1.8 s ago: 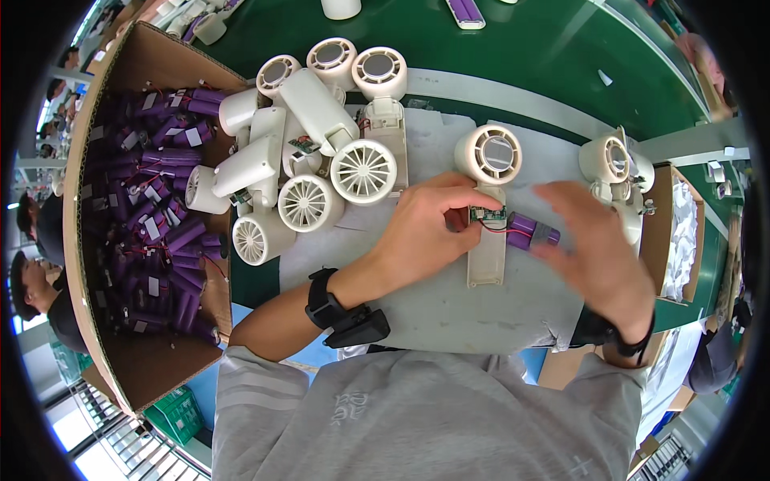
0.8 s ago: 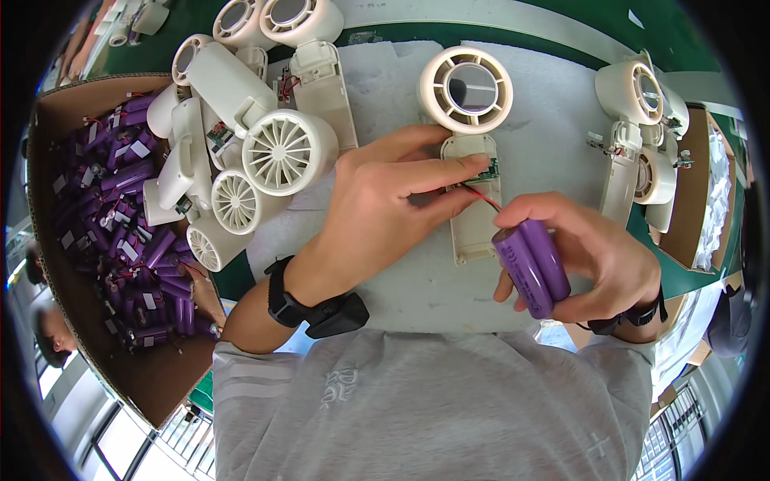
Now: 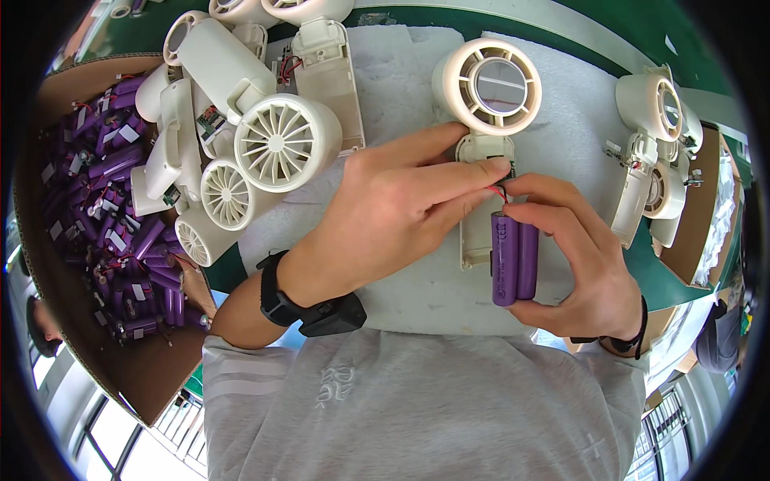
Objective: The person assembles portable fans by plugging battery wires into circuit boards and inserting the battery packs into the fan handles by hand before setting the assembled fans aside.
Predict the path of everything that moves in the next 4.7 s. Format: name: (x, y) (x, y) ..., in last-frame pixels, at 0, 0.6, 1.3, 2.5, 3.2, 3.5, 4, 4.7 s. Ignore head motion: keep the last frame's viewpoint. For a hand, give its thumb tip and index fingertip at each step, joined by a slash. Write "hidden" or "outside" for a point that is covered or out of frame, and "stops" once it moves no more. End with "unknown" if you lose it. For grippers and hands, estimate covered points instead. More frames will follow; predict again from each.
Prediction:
white handheld fan: (486, 144) (476, 146) (465, 140) (469, 165) hidden hidden hidden hidden
purple battery pack: (514, 257) (490, 242) (487, 233) (462, 253) outside stops
white handheld fan: hidden hidden hidden hidden outside hidden (560, 88) (437, 17)
left hand: (474, 194)/(498, 161) (462, 192)/(494, 166) (471, 204)/(496, 170) (477, 214)/(503, 166) (509, 180)/(523, 152) (518, 179)/(534, 139) (539, 224)/(561, 145) (536, 260)/(544, 255)
right hand: (521, 283)/(510, 207) (505, 277)/(499, 209) (502, 268)/(506, 223) (493, 255)/(493, 201) unknown

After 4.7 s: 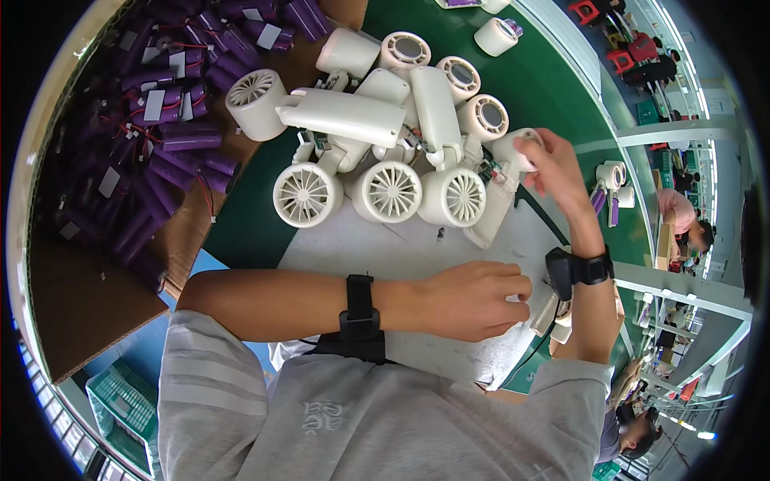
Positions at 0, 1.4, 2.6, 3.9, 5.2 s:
white handheld fan: hidden (602, 220) (538, 282) (506, 282) (508, 283)
purple battery pack: (217, 170) (217, 170) hidden (515, 321) (514, 315)
left hand: (508, 321)/(517, 316) (532, 297)/(525, 277) (510, 287)/(509, 279) (475, 314)/(491, 289) (478, 299)/(504, 294)
right hand: (522, 140)/(521, 137) (591, 256)/(594, 239) (215, 192)/(198, 186) (489, 307)/(502, 290) (484, 308)/(491, 301)

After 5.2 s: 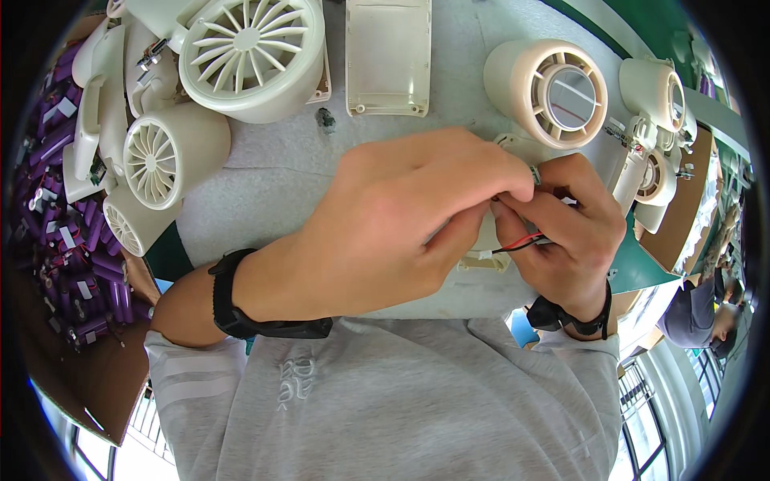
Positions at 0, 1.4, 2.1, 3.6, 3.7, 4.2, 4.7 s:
purple battery pack: (556, 216) hidden (576, 222) (567, 220) (567, 221) (565, 226) (564, 216)
left hand: (472, 198)/(517, 187) (489, 200)/(493, 176) (492, 199)/(508, 179) (470, 198)/(515, 147) (470, 200)/(517, 155) (462, 193)/(535, 166) (473, 178)/(524, 152)
right hand: (501, 203)/(505, 192) (517, 207)/(528, 174) (507, 206)/(518, 174) (514, 204)/(519, 186) (515, 204)/(519, 186) (505, 219)/(513, 202) (505, 194)/(548, 154)

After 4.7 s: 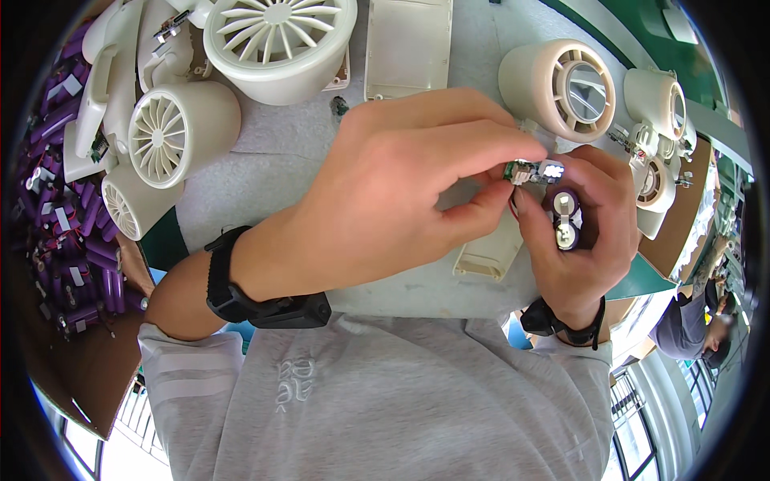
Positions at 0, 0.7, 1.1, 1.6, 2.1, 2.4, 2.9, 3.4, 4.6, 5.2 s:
white handheld fan: (531, 147) (528, 149) (528, 150) (527, 151) (528, 151) (526, 151) (530, 153) (535, 153) (516, 135) (514, 137)
purple battery pack: (565, 219) (571, 212) (573, 210) (574, 221) (578, 216) (574, 218) (573, 222) (580, 221) (563, 181) (552, 175)
left hand: (482, 175)/(534, 151) (482, 176)/(527, 163) (478, 184)/(526, 145) (480, 193)/(532, 157) (475, 196)/(529, 158) (479, 190)/(523, 154) (490, 182)/(517, 154) (498, 183)/(547, 156) (484, 165)/(531, 152) (481, 172)/(529, 157)
right hand: (511, 194)/(556, 154) (513, 182)/(549, 146) (524, 183)/(553, 154) (522, 192)/(541, 172) (527, 191)/(544, 170) (524, 191)/(538, 172) (521, 187)/(542, 170) (535, 177)/(552, 161) (570, 197)/(586, 171) (565, 205)/(575, 194)

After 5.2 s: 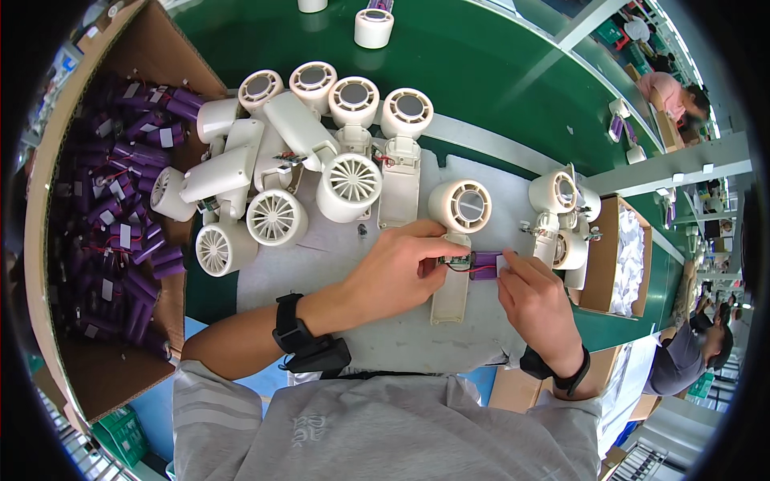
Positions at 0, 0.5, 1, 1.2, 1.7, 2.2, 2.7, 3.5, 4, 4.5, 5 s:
white handheld fan: (456, 243) (442, 239) (450, 241) (447, 240) (447, 243) (455, 240) (452, 245) (458, 247) (462, 247) (470, 248) (473, 249)
purple battery pack: (488, 266) (485, 261) (489, 264) (490, 263) (488, 262) (489, 308) (495, 304) (457, 295) (455, 287) (454, 281) (450, 275)
right hand: (501, 284)/(506, 274) (503, 283)/(508, 274) (509, 278)/(515, 278) (523, 272)/(527, 266) (503, 281)/(504, 251) (501, 331)/(480, 268) (513, 375)/(481, 291) (462, 331)/(460, 289) (460, 319)/(467, 294) (456, 328)/(479, 299) (455, 326)/(492, 301)

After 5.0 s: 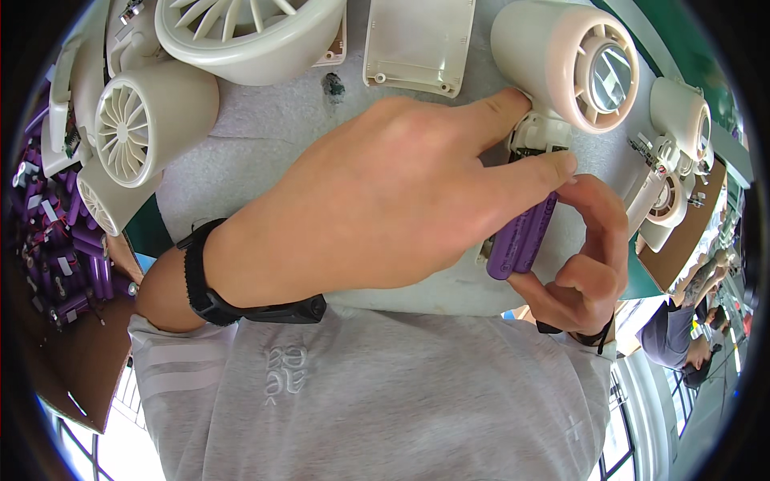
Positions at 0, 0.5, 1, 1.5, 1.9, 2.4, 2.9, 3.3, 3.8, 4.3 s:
white handheld fan: (544, 132) (545, 133) (543, 115) (542, 140) hidden hidden hidden hidden hidden hidden
purple battery pack: (521, 233) (516, 233) (516, 215) (509, 228) hidden hidden hidden hidden hidden hidden
white handheld fan: hidden hidden hidden hidden hidden hidden hidden (593, 158) (597, 155) (618, 181)
left hand: (483, 190)/(551, 163) (496, 197)/(554, 167) (488, 211)/(557, 160) (494, 191)/(561, 150) (520, 180)/(578, 134) (520, 194)/(526, 186) (594, 190)/(602, 158) (571, 245)/(585, 124) (569, 200)/(613, 164) (557, 196)/(563, 155)
right hand: (493, 259)/(564, 257) (496, 258)/(573, 261) (502, 243)/(550, 208) (501, 238)/(527, 185) unknown

